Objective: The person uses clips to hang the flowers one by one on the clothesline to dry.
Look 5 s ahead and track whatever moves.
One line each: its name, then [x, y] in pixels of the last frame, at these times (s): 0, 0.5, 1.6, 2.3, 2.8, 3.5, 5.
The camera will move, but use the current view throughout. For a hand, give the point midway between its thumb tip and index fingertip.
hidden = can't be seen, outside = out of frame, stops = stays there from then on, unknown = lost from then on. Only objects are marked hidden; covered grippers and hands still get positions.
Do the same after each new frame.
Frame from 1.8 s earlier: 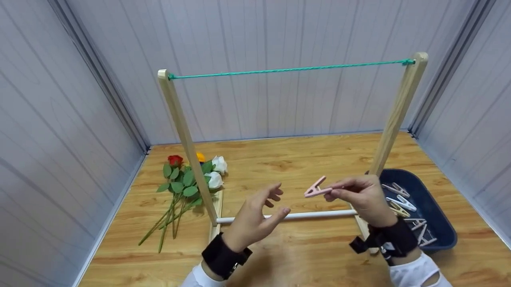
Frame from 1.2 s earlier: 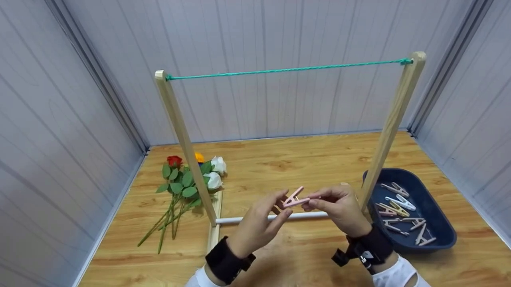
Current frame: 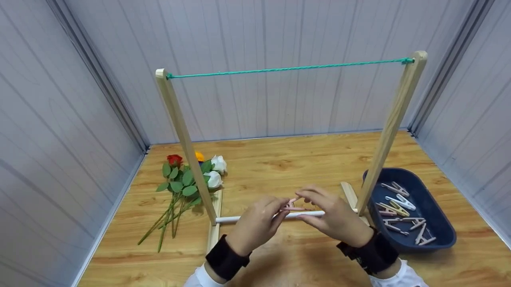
left hand: [287, 206] [289, 208] [276, 198] [190, 176] [167, 176] [164, 204] [167, 202]
right hand: [294, 203] [295, 207] [304, 209] stops

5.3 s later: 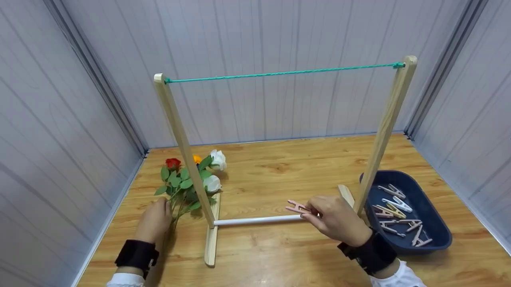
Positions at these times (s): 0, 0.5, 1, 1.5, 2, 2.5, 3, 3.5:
pink clothes clip: [297, 207] [298, 207] [298, 208] [297, 208] [298, 207] [298, 208] [295, 208] [293, 191]
white rose with long stem: [202, 169] [183, 172] [184, 177] [185, 177] [182, 172] [172, 168] [174, 187] [173, 195]
left hand: [167, 204] [167, 205] [173, 213] [181, 210] [172, 185] [157, 173] [159, 168] [160, 165]
right hand: [303, 212] [302, 212] [303, 212] [302, 213] [303, 213] [302, 212] [301, 213] [297, 200]

